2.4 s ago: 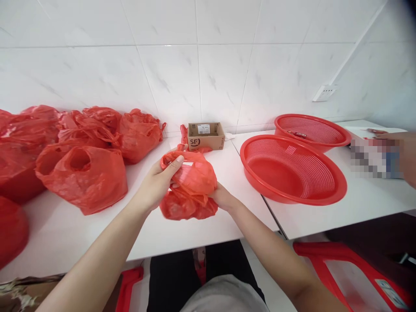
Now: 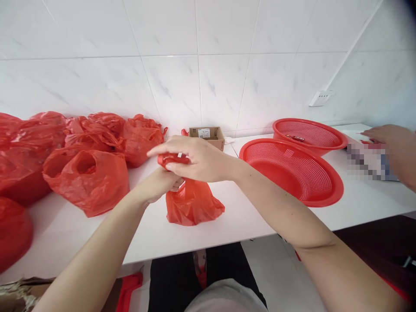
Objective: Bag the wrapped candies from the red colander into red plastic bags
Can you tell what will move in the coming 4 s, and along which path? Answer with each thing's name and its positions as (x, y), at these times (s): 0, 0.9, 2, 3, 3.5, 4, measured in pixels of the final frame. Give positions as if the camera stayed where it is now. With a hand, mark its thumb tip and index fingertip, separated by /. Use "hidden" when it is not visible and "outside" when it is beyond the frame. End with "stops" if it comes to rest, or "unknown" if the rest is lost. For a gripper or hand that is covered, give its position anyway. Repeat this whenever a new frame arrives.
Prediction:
small red plastic bag: (192, 201) (198, 193) (203, 197) (194, 190) (195, 201) (199, 211)
left hand: (193, 172)/(173, 176) (179, 175)/(188, 170) (202, 183)/(202, 186) (197, 191)/(197, 190) (191, 192)/(188, 189) (191, 192)/(193, 191)
right hand: (177, 163)/(157, 163) (190, 163)/(182, 163) (188, 173)/(181, 173) (205, 186)/(201, 179) (195, 196)/(195, 185) (201, 191)/(197, 196)

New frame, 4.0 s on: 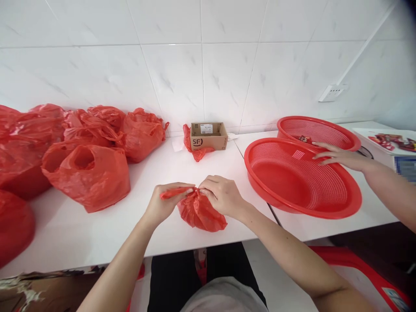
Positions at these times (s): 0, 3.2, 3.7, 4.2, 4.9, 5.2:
small red plastic bag: hidden hidden hidden outside (184, 199) (190, 199)
red plastic colander: (318, 135) (256, 164) (264, 164) stops
large open red plastic bag: (88, 175) (88, 175) (83, 177) (78, 180) stops
left hand: (192, 191)/(194, 189) outside unknown
right hand: (202, 190)/(198, 195) (230, 174)/(233, 167) (231, 179)/(233, 170) (226, 177)/(229, 169) (213, 179)/(214, 186) (214, 170)/(218, 174)

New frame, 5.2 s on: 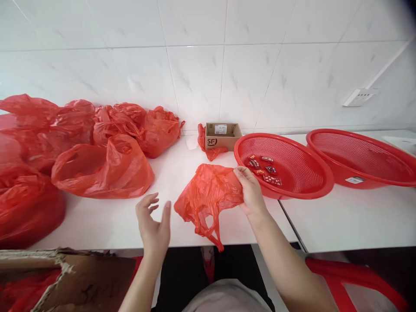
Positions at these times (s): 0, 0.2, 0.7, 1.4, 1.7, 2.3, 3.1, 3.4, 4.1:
small red plastic bag: (208, 195) (211, 195) (207, 193) (199, 218) (203, 215) (214, 214) (223, 212) (232, 233) (231, 216)
left hand: (172, 203)/(161, 196) (212, 218)/(201, 197) (198, 209)/(199, 216) (176, 206)/(179, 209) (167, 223)/(164, 217) (192, 212)/(205, 203) (198, 216)/(191, 200) (198, 216)/(197, 196) (207, 199)/(194, 186)
right hand: (234, 169)/(236, 173) (222, 168)/(223, 168) (191, 225)/(188, 226) (208, 213)/(197, 205) (229, 219)/(215, 203) (225, 228)/(211, 215) (267, 182)/(255, 170) (269, 177)/(267, 175) (256, 164)/(258, 162)

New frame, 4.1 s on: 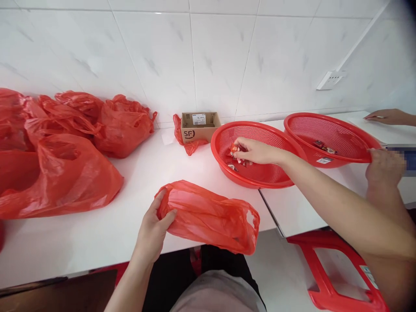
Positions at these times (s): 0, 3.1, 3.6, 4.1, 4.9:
bunch of red wrapped candies: (239, 154) (195, 209) (193, 210) (193, 214) (186, 226)
few red wrapped candies: hidden (252, 157) (253, 158) (262, 163) (197, 216)
left hand: (178, 204)/(166, 188) (176, 212)/(165, 188) (169, 209)/(152, 189) (165, 216)/(157, 198) (152, 221)/(153, 224)
right hand: (232, 157)/(234, 155) (233, 152)/(228, 143) (382, 105)/(373, 131) (355, 136)/(347, 148) (238, 202)/(227, 191)

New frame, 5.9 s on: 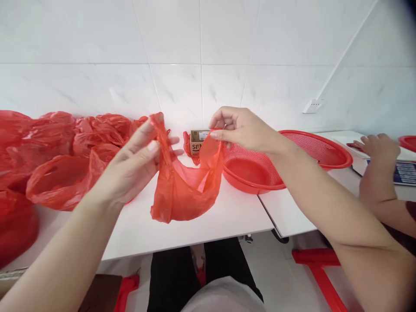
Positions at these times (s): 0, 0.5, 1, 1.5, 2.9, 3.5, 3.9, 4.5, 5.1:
small red plastic bag: (185, 189) (182, 181) (182, 191) (202, 187) (177, 188) (184, 196) (184, 180) (196, 201) (185, 188)
left hand: (161, 140)/(163, 120) (156, 150)/(148, 128) (166, 174)/(146, 155) (195, 184)/(194, 183) (181, 164)/(176, 170) (176, 170)/(181, 161) (170, 192)/(173, 195) (189, 175)/(184, 188) (184, 186)/(183, 182)
right hand: (208, 139)/(212, 133) (223, 145)/(223, 144) (218, 155)/(215, 156) (222, 163)/(219, 164) (179, 163)/(182, 164) (185, 158)/(188, 168) (198, 152)/(201, 158) (178, 168)/(174, 166) (192, 179)/(185, 173)

